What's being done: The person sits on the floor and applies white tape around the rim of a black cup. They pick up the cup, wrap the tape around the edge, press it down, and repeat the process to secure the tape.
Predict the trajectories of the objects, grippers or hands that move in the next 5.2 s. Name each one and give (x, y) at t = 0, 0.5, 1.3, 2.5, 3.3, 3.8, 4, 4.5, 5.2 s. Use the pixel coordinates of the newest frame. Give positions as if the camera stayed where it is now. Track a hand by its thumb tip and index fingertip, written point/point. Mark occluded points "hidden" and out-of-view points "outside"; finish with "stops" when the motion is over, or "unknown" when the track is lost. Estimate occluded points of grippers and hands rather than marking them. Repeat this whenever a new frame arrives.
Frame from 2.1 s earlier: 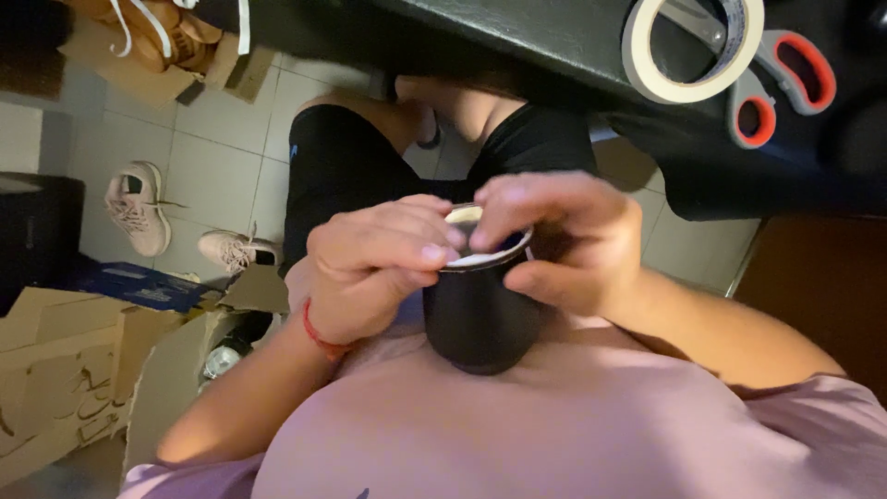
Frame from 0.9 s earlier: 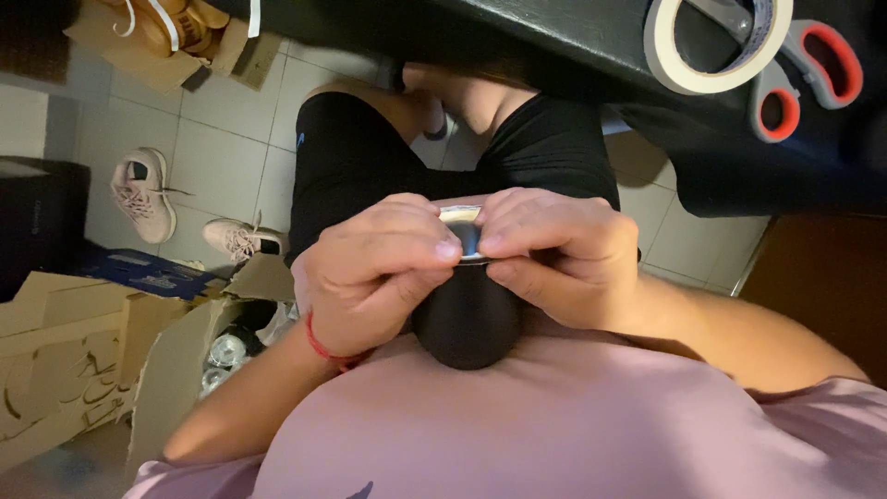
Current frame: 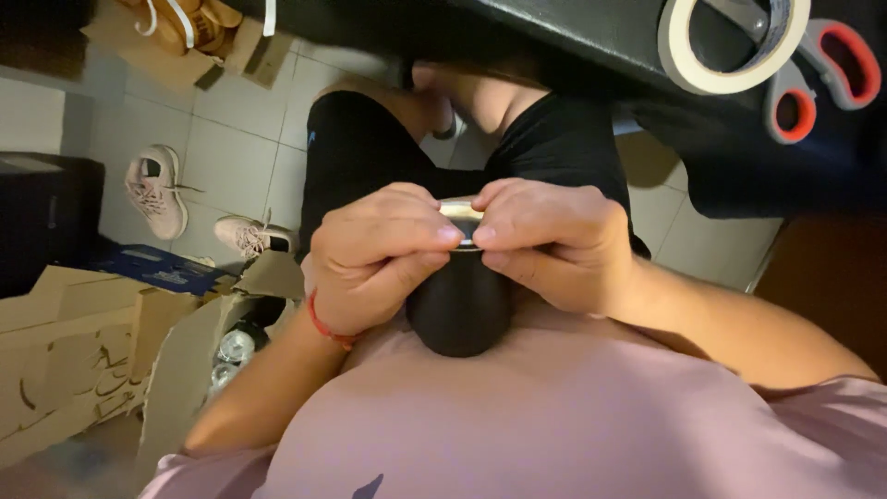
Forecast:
black metal cup with taped rim: (460, 283) (452, 285) (504, 302) (503, 304) (507, 297) (508, 301) (510, 299) (488, 287) (488, 297)
left hand: (440, 253)/(452, 241) (406, 256)/(423, 249) (477, 288)/(473, 266) (486, 288)/(488, 254) (465, 268)/(473, 248) (483, 277)/(485, 268) (484, 273)/(486, 264) (412, 235)/(425, 228) (462, 279)/(471, 270)
right hand: (485, 255)/(485, 240) (492, 277)/(475, 201) (533, 277)/(544, 272) (518, 300)/(528, 274) (528, 281)/(539, 277) (525, 289)/(537, 275) (524, 285)/(533, 271) (529, 270)/(523, 233) (517, 272)/(527, 265)

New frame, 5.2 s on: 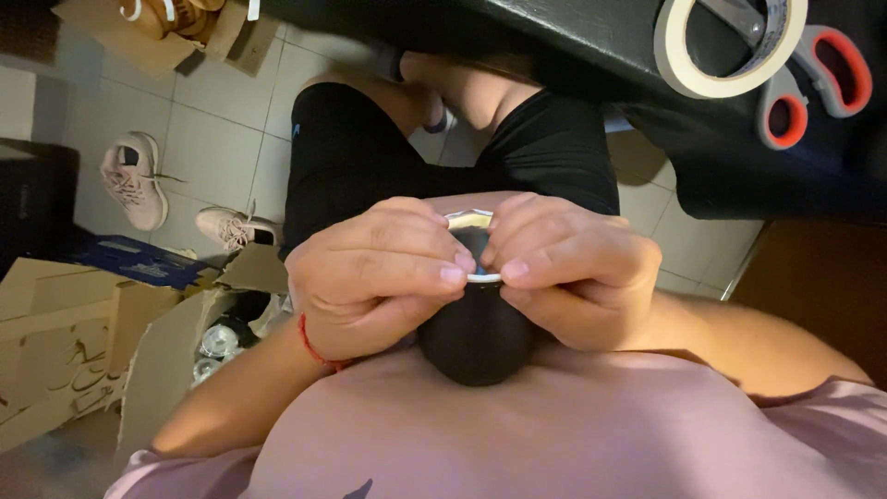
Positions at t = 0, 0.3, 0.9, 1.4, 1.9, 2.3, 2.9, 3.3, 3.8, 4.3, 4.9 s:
black metal cup with taped rim: (477, 308) (472, 305) (449, 289) (443, 295) (446, 242) (518, 151) (541, 138) (542, 147) (551, 137) (554, 129) (553, 139)
left hand: (449, 289)/(459, 280) (452, 273)/(455, 268) (417, 277)/(407, 247) (421, 258)/(425, 247) (372, 343)/(386, 336) (428, 275)/(390, 29) (464, 231)/(466, 74) (447, 212)/(454, 47) (481, 240)/(460, 59) (473, 234)/(468, 39) (486, 241)/(466, 37)
right hand: (507, 280)/(517, 274) (504, 279)/(512, 276) (489, 273)/(471, 247) (475, 268)/(455, 247) (526, 335)/(427, 152) (516, 245)/(593, 74) (525, 227)/(585, 77) (535, 215)/(586, 121) (545, 240)/(666, 13) (574, 221)/(608, 39) (565, 233)/(606, 46)

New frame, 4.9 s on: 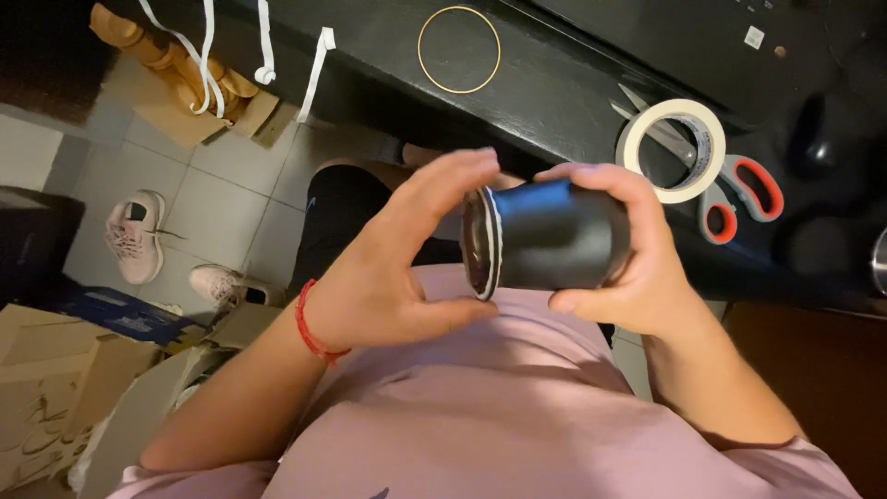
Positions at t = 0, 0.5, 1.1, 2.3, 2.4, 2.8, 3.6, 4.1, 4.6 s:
black metal cup with taped rim: (545, 237) (560, 274) (557, 275) (559, 281) (562, 283) (559, 284) (546, 252) (538, 248) (535, 250)
left hand: (495, 308)/(488, 169) (501, 370)/(497, 204) (508, 358)/(490, 217) (513, 357)/(483, 251) (510, 362)/(476, 224) (504, 365)/(489, 232) (488, 302)/(482, 200) (490, 332)/(491, 225) (467, 282)/(462, 248)
right hand: (554, 305)/(579, 177) (551, 323)/(617, 272) (537, 329)/(613, 256) (542, 331)/(607, 265) (544, 336)/(613, 270) (550, 339)/(606, 277) (541, 318)/(581, 198) (559, 302)/(554, 186) (541, 302)/(551, 190)

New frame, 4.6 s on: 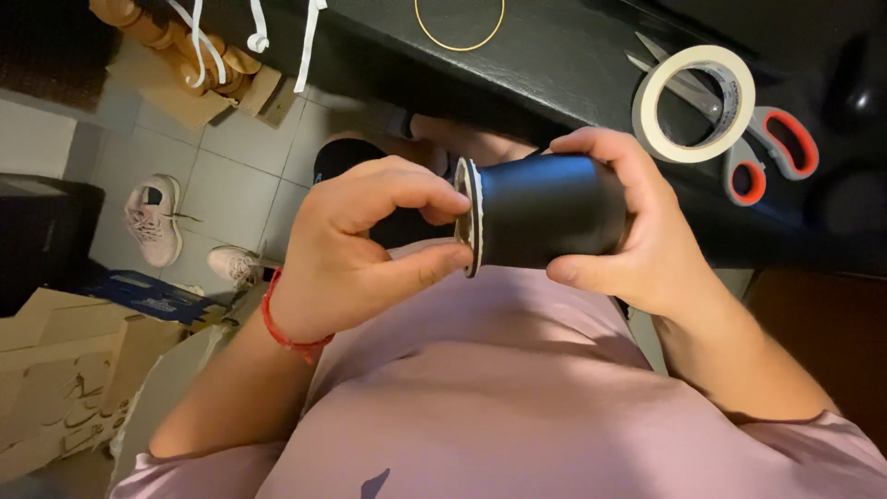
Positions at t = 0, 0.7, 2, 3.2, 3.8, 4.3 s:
black metal cup with taped rim: (541, 212) (545, 209) (486, 350) (485, 344) (492, 261) (515, 246)
left hand: (469, 248)/(461, 211) (473, 242)/(468, 221) (490, 304)/(492, 288) (451, 309)/(482, 297) (424, 334)/(450, 301) (411, 225)/(422, 103)
right hand: (548, 267)/(559, 148) (537, 266)/(563, 151) (516, 302)/(513, 285) (528, 327)/(526, 290) (548, 322)/(485, 164) (582, 305)/(490, 184)

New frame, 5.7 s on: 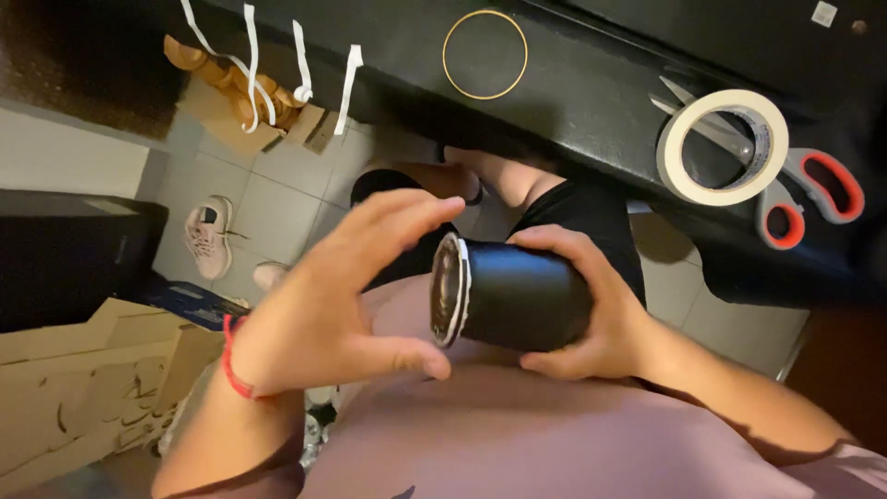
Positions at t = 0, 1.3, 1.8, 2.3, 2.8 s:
black metal cup with taped rim: (510, 294) (491, 96) hidden hidden hidden
left hand: (445, 381)/(455, 204) (535, 167)/(477, 54) outside unknown
right hand: (523, 361)/(526, 240) (503, 183)/(587, 89) (632, 241)/(632, 213) (621, 247)/(610, 236) (630, 252)/(616, 244)

